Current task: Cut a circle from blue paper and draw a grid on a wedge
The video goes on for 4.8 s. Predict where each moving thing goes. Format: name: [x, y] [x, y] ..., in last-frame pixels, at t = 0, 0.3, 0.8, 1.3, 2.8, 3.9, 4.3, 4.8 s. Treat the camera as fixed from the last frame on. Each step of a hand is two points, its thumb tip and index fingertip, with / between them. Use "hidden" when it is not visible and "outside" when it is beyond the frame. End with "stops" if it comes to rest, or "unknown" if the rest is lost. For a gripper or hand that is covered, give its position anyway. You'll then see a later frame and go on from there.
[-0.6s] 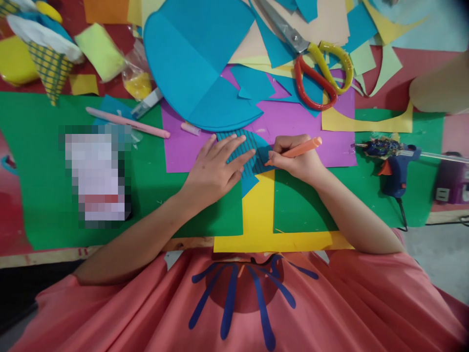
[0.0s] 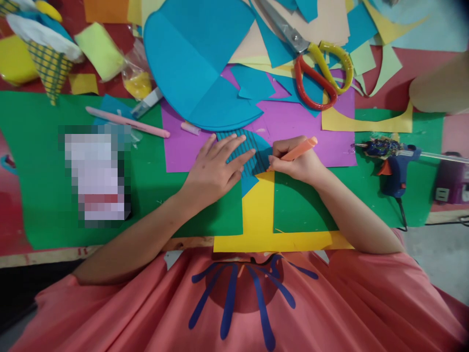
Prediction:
orange marker pen: [293, 154] [307, 140] [297, 146] [297, 146] [294, 148] [295, 149] stops
blue paper wedge with drawn lines: [243, 156] [244, 157] [245, 167] [245, 167] [243, 159] stops
left hand: [241, 167]/[254, 152] [242, 169]/[256, 156] [243, 177]/[262, 169] [243, 177]/[261, 169] [241, 171]/[258, 160] [243, 168]/[255, 155] stops
right hand: [268, 160]/[285, 165] [275, 132]/[282, 144] [268, 142]/[269, 150] [269, 142]/[270, 151] [264, 144]/[268, 152] [265, 145]/[271, 155] [265, 148]/[271, 159] [264, 154]/[281, 162]

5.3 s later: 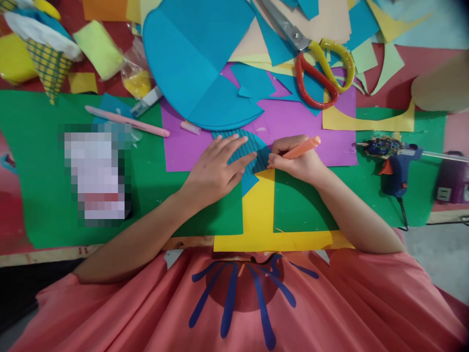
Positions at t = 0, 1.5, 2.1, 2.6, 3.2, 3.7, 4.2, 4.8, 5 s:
orange marker pen: [295, 153] [295, 146] [297, 147] [304, 144] [295, 147] [296, 150] [293, 153] [302, 142] [298, 144]
left hand: [242, 167]/[256, 155] [249, 178]/[257, 165] [248, 177]/[257, 165] [248, 175]/[257, 162] [244, 168]/[255, 156] [244, 168]/[256, 156] [243, 168]/[255, 157] [250, 177]/[257, 160] [250, 178]/[259, 161]
right hand: [266, 157]/[283, 164] [267, 140]/[272, 150] [267, 145]/[276, 156] [274, 140]/[279, 150] [267, 144]/[270, 154] [267, 152]/[279, 161] [267, 159]/[284, 165] [270, 134]/[279, 141] [269, 137]/[280, 148]

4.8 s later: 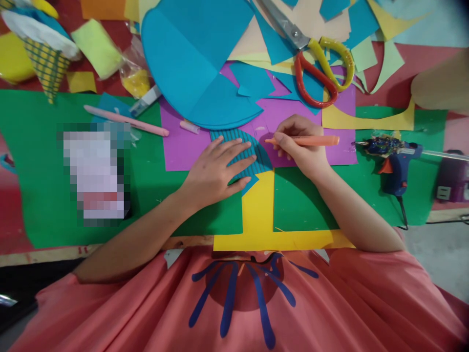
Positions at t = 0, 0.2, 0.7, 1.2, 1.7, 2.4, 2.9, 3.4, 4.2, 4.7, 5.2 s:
orange marker pen: [302, 141] [298, 143] [296, 143] [295, 144] [296, 145] [293, 150] [308, 139] [296, 146] [296, 148] [295, 150] [308, 139]
right hand: [270, 133]/[279, 140] [268, 136]/[280, 147] [267, 136]/[276, 146] [265, 137]/[276, 147] [268, 144]/[282, 153] [270, 156]/[285, 162] [280, 127]/[278, 140] [267, 140]/[280, 152] [269, 147]/[282, 156] [268, 153]/[285, 160] [274, 135]/[283, 149]

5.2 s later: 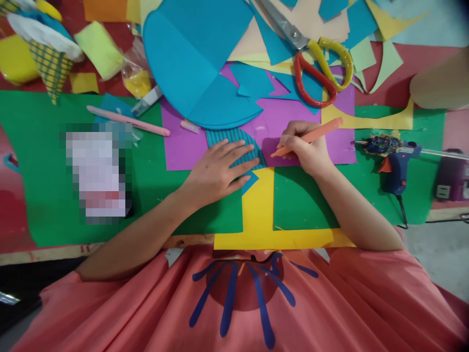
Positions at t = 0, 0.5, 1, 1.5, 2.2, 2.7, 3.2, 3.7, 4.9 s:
orange marker pen: [307, 138] [322, 121] [326, 112] [315, 126] [299, 145] [299, 140] [298, 142] [298, 145] [293, 148]
blue paper wedge with drawn lines: [234, 157] [235, 165] [244, 167] [245, 169] [242, 169] [243, 169] [244, 169] [244, 169] [242, 165]
left hand: [249, 176]/[258, 161] [242, 168]/[246, 145] [243, 174]/[253, 150] [240, 171]/[258, 158] [242, 172]/[261, 160] [241, 174]/[260, 160] [242, 173]/[261, 160] [241, 174]/[260, 161] [236, 166]/[257, 156]
right hand: [274, 134]/[283, 148] [314, 86]/[301, 120] [322, 75]/[311, 109] [295, 116]/[287, 120] [276, 143]/[281, 139] [276, 135]/[282, 139] [272, 139]/[279, 142] [273, 144]/[279, 149] [271, 150]/[271, 148]

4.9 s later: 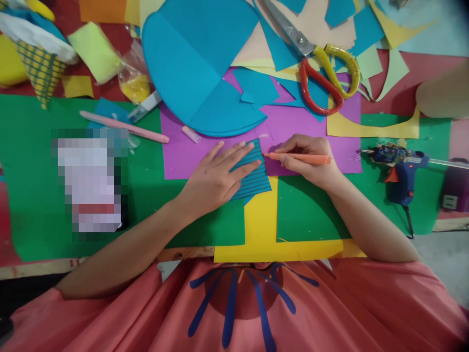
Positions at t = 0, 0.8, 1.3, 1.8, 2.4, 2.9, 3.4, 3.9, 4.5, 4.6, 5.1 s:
orange marker pen: [298, 157] [303, 157] [299, 160] [300, 163] [301, 169] [303, 169] [309, 155] [304, 157] [303, 157] [303, 158] [310, 157]
blue paper wedge with drawn lines: [244, 173] [243, 165] [242, 161] [243, 161] [243, 161] [243, 161] [247, 186] [250, 183] stops
left hand: [239, 175]/[260, 163] [244, 173]/[258, 157] [246, 176]/[259, 162] [246, 175]/[258, 162] [246, 176]/[258, 162] [245, 175]/[258, 162] [253, 194]/[261, 177] [252, 188]/[264, 171] stops
right hand: [275, 158]/[274, 156] [277, 153]/[282, 157] [273, 155]/[280, 159] [275, 161]/[283, 168] [278, 170]/[284, 178] [279, 170]/[284, 177] [285, 148]/[286, 150] [280, 151]/[282, 156] [278, 153]/[282, 158] [278, 154]/[283, 160] [284, 151]/[288, 159]

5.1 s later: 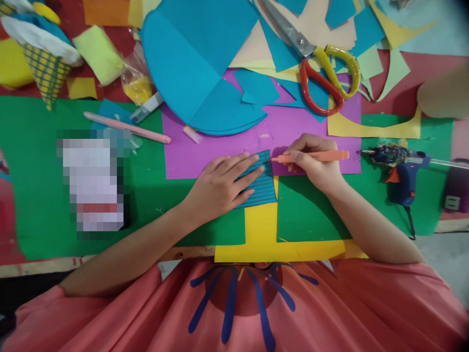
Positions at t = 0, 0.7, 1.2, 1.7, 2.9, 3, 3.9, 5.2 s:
orange marker pen: [310, 157] [299, 160] [303, 164] [311, 157] [302, 168] [301, 168] [320, 150] [300, 154]
blue paper wedge with drawn lines: [251, 181] [249, 176] [249, 176] [245, 169] [246, 166] [246, 166] [247, 166] [252, 179]
left hand: [251, 187]/[263, 169] [249, 181]/[261, 161] [249, 181]/[261, 161] [243, 173]/[256, 153] [249, 182]/[261, 169] [249, 181]/[261, 169] [247, 180]/[261, 169] [253, 194]/[263, 174]
right hand: [285, 151]/[288, 159] [275, 156]/[275, 159] [277, 162]/[284, 171] [290, 145]/[280, 155] [270, 168]/[282, 177] [270, 169]/[284, 178] [290, 143]/[290, 158] [274, 153]/[272, 153]

